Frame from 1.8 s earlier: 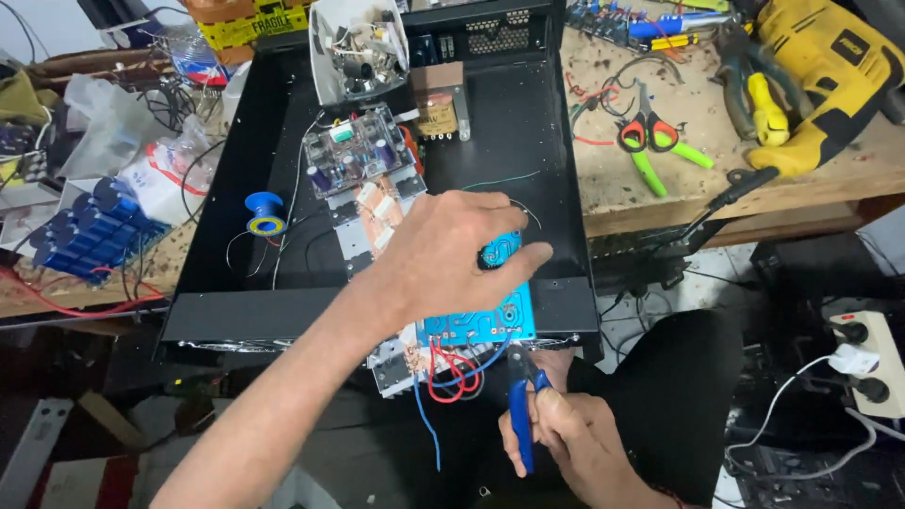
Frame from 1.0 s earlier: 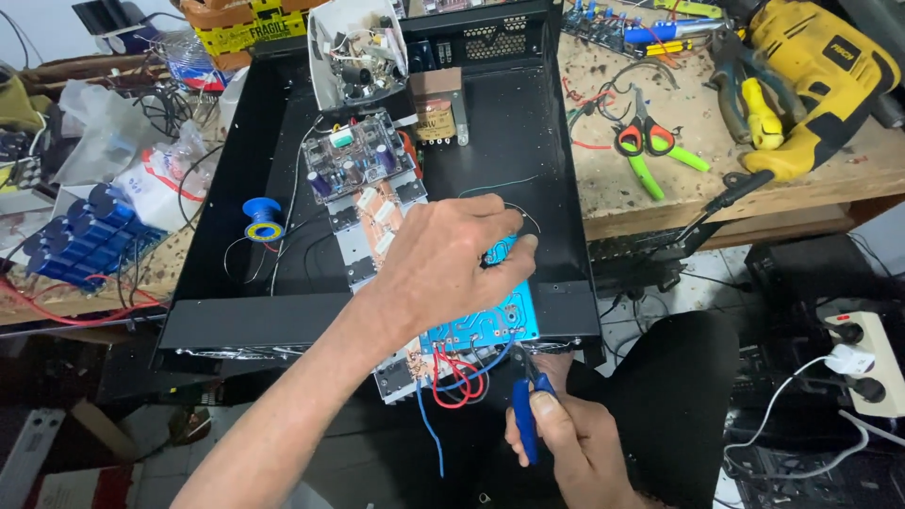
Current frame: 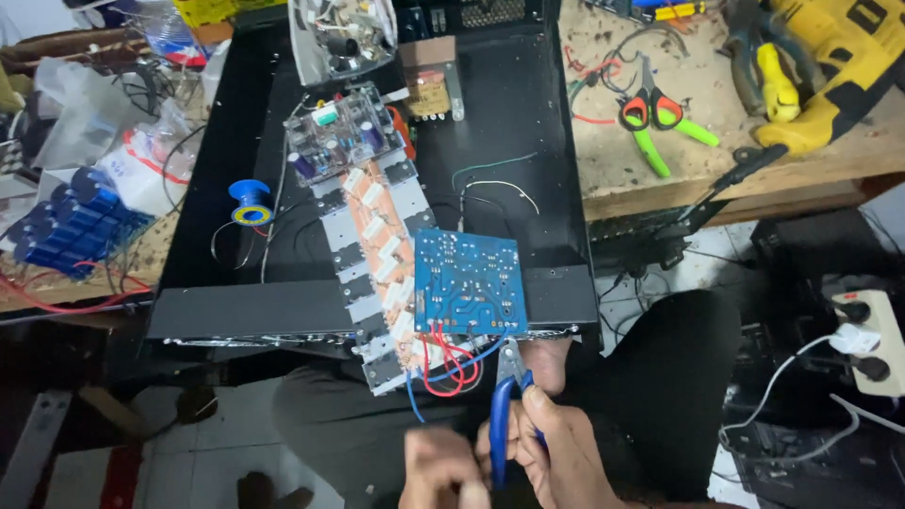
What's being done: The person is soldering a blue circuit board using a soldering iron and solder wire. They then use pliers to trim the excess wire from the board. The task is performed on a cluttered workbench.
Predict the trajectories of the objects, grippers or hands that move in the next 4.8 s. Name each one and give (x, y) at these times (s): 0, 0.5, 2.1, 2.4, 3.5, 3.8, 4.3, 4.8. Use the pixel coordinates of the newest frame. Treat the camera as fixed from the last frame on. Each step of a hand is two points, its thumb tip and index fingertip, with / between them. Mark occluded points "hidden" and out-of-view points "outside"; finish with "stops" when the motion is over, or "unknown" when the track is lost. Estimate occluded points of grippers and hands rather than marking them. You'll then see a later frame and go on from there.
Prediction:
blue-handled cutting pliers: (509, 396) (512, 391) (509, 372) (507, 374) (514, 376) (514, 375) (504, 376) (498, 373)
orange-handled soldering iron: hidden hidden (845, 169) (619, 396) (600, 423) (599, 423) (604, 415) (599, 413)
left hand: (472, 448)/(480, 458) (509, 394)/(527, 418) (510, 366)/(534, 407) (506, 370)/(529, 397) (514, 366)/(539, 405) (513, 366)/(539, 402) (511, 373)/(517, 391) (505, 369)/(515, 392)
right hand: (532, 383)/(538, 454) (529, 379)/(540, 443) (776, 278)/(745, 225) (651, 441)/(658, 389) (630, 473)/(627, 420) (628, 476)/(626, 422) (634, 456)/(635, 412) (621, 456)/(630, 416)

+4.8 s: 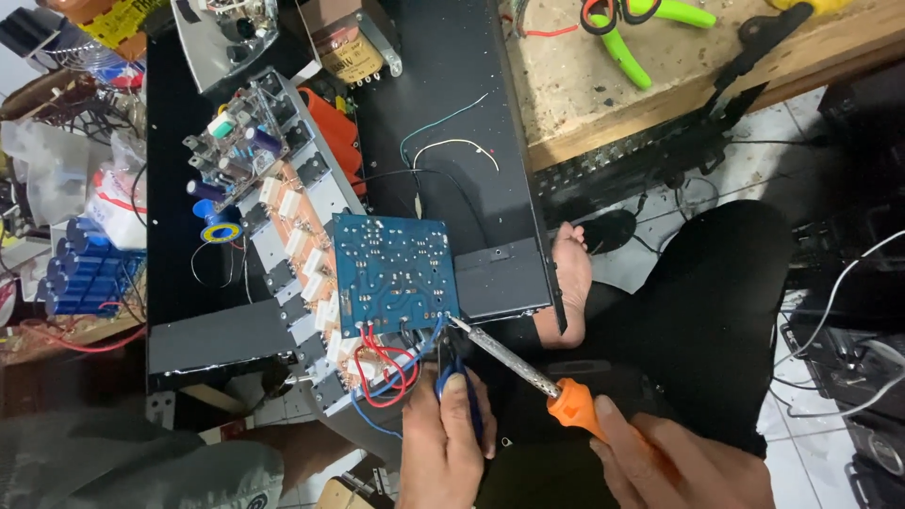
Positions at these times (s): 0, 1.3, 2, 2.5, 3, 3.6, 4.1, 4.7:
blue circuit board: (394, 271) (394, 271) (401, 281) (397, 286) (362, 298) (324, 360) (334, 353) (366, 314)
blue-handled cutting pliers: (451, 376) (463, 395) (471, 408) (450, 408) (420, 437) (396, 498) (391, 482) (431, 461)
orange-handled soldering iron: (571, 402) (591, 385) (413, 154) (382, 167) (324, 156) (175, 173) (133, 180) (246, 153)
left hand: (455, 373)/(475, 392) (459, 400)/(497, 417) (485, 431)/(512, 410) (462, 427)/(492, 397) (429, 470)/(490, 435) outside/(453, 491) outside/(430, 488) (440, 499)/(471, 433)
right hand: (601, 443)/(602, 405) (623, 412)/(626, 394) (445, 226)/(481, 222) (430, 240)/(457, 223) (386, 231)/(391, 210) (305, 260)/(330, 245) (287, 274)/(296, 247) (359, 238)/(347, 209)

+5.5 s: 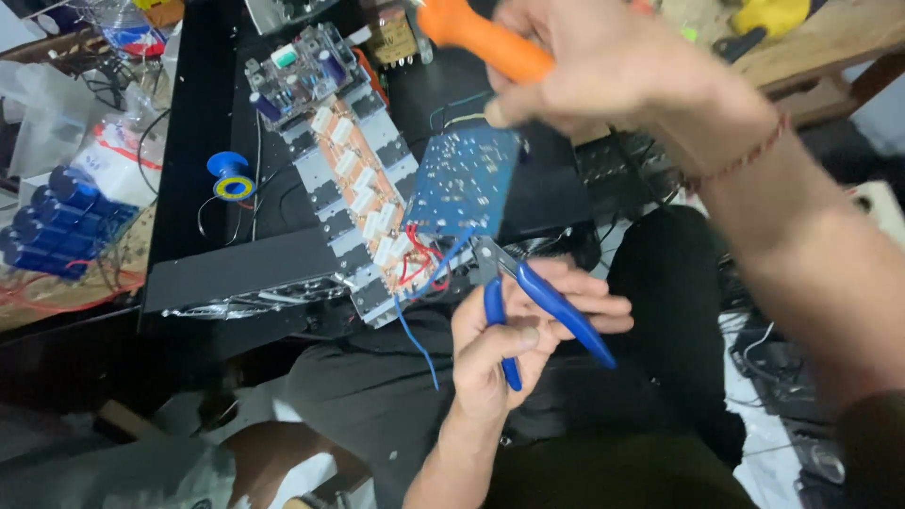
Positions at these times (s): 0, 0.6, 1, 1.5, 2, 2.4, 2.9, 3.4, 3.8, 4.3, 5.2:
blue circuit board: (462, 181) (468, 203) (478, 195) (478, 195) (478, 195) (478, 195) (478, 195) (465, 173) (371, 189) (376, 190) (401, 187)
blue-handled cutting pliers: (515, 294) (504, 301) (517, 335) (533, 334) (561, 339) (585, 367) (646, 255) (602, 253) (553, 244) (563, 275) (549, 260)
orange-handled soldering iron: (447, 17) (513, 118) (625, 35) hidden hidden hidden hidden hidden hidden hidden hidden
left hand: (540, 335)/(574, 271) (521, 335)/(548, 310) (531, 357)/(544, 329) (552, 347)/(563, 325) (575, 348)/(614, 324) (540, 367)/(564, 321) (422, 138)/(413, 93) (490, 165)/(474, 142) (398, 179)/(352, 133) (404, 182)/(354, 143) (424, 188)/(384, 148)
right hand: (491, 112)/(510, 92) (518, 173)/(548, 158) (618, 90)/(650, 83) outside (836, 46)/(796, 23) (582, 386)/(550, 380) (616, 284)/(639, 264) (581, 295)/(638, 233) (547, 249)/(597, 228) (554, 301)/(583, 336) (541, 277)/(572, 334)

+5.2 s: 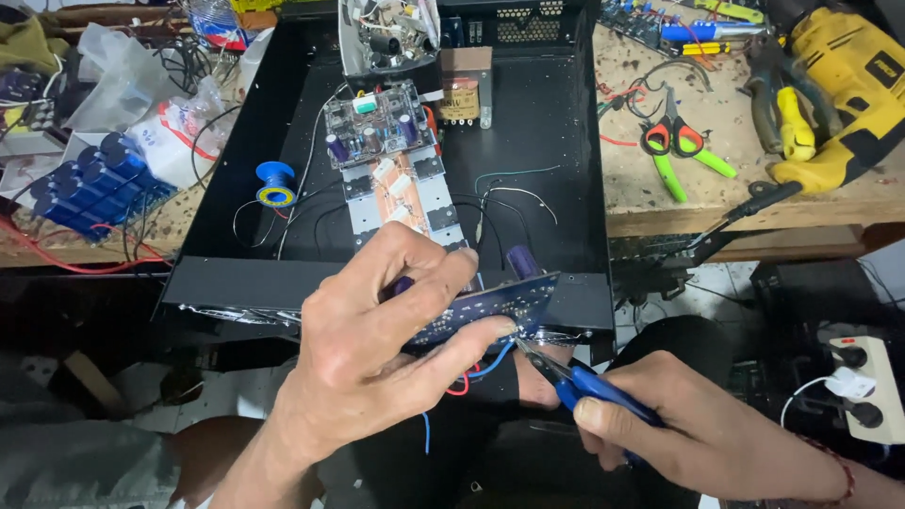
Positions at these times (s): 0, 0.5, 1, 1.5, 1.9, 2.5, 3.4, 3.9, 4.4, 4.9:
blue circuit board: (481, 312) (495, 307) (454, 276) (466, 312) (479, 316) (468, 323) (448, 310) (471, 307) (466, 301) (443, 304)
blue-handled cutting pliers: (583, 385) (574, 374) (584, 392) (565, 386) (569, 378) (570, 376) (555, 375) (563, 374) (556, 377) (544, 373)
left hand: (504, 324)/(474, 274) (480, 281)/(514, 306) (480, 282)/(440, 249) (494, 311)/(445, 277) (500, 316)/(473, 289) (424, 411)/(545, 256) (443, 341)/(528, 235) (466, 332)/(546, 241) (455, 331)/(542, 232) (420, 331)/(509, 227)
right hand: (574, 404)/(590, 464) (568, 403)/(589, 403) (570, 407)/(601, 407) (557, 409)/(538, 421) (564, 401)/(599, 448) (563, 394)/(559, 410) (551, 393)/(595, 457) (552, 391)/(584, 456) (541, 400)/(540, 362) (534, 405)/(525, 381)

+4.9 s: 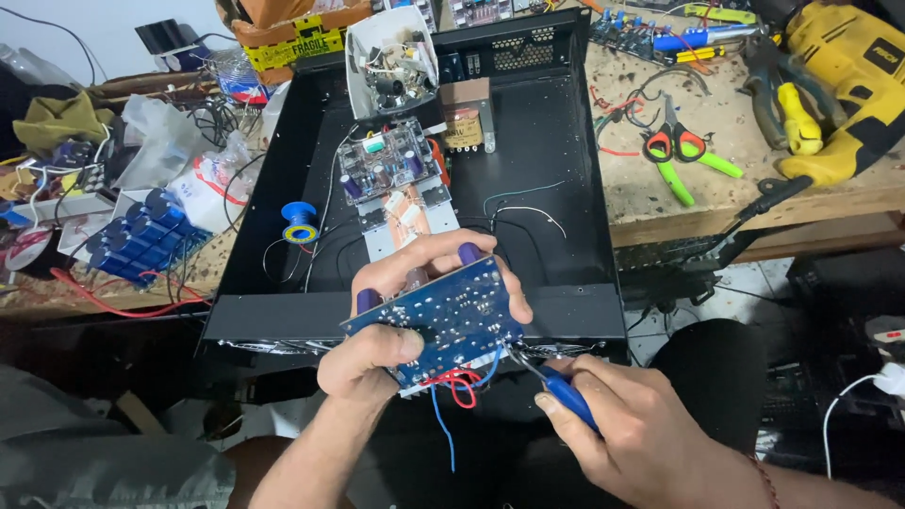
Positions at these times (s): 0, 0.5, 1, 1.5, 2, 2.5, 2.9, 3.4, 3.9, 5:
blue circuit board: (440, 322) (409, 333) (387, 357) (370, 433) (374, 463) (402, 453) (386, 435) (381, 429) (386, 427) (377, 364)
blue-handled cutting pliers: (557, 385) (568, 367) (554, 358) (538, 381) (543, 388) (552, 395) (546, 384) (552, 386) (554, 388) (546, 379)
left hand: (418, 347)/(496, 249) (383, 359)/(452, 250) (361, 390)/(411, 264) (359, 468)/(355, 334) (384, 485)/(367, 357) (406, 482)/(403, 348) (376, 461)/(392, 325) (368, 469)/(404, 320) (376, 463)/(418, 322) (355, 394)/(401, 278)
right hand: (551, 416)/(539, 393) (547, 380)/(573, 381) (536, 365)/(597, 362) (525, 396)/(549, 378) (532, 407)/(566, 397) (531, 411)/(589, 414) (526, 401)/(574, 404) (532, 397)/(574, 406) (535, 404)/(571, 408) (528, 403)/(541, 389)

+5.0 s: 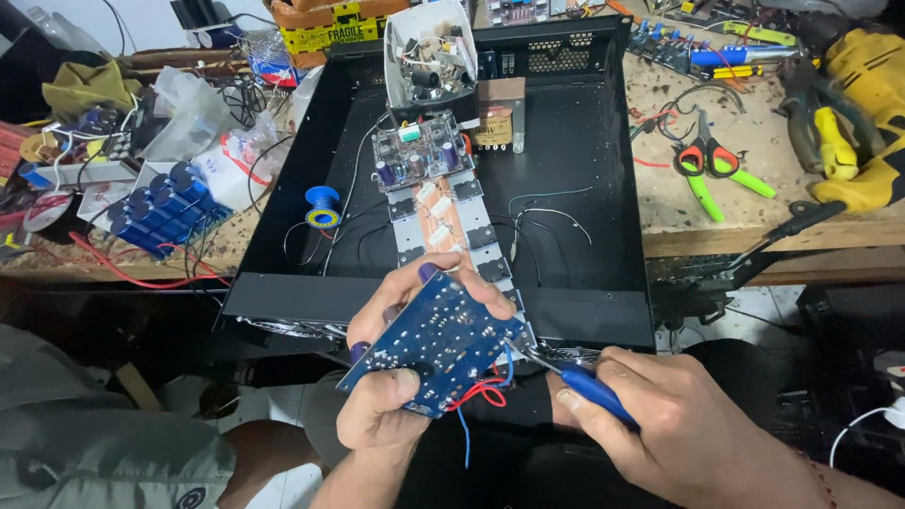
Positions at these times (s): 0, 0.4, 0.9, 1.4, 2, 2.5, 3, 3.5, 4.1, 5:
blue circuit board: (431, 346) (434, 348) (433, 352) (438, 362) (420, 340) (430, 364) (536, 444) (529, 427) (526, 405) (525, 399)
blue-handled cutting pliers: (580, 380) (579, 384) (574, 382) (590, 391) (603, 364) (604, 296) (604, 319) (620, 357) (654, 381) (657, 379)
left hand: (414, 373)/(455, 262) (412, 377)/(460, 265) (412, 383)/(460, 266) (426, 397)/(470, 278) (391, 372)/(438, 260) (403, 403)/(459, 278) outside/(600, 495) (547, 488)/(575, 468) (539, 471)/(561, 453) (540, 469)/(560, 448)
right hand: (560, 403)/(573, 390) (561, 404)/(599, 403) (557, 402)/(606, 406) (581, 409)/(617, 445) (586, 376)/(612, 352) (555, 350)/(544, 335) (583, 368)/(564, 367) (594, 371)/(601, 368) (674, 381)/(691, 355) (699, 391)/(724, 373)

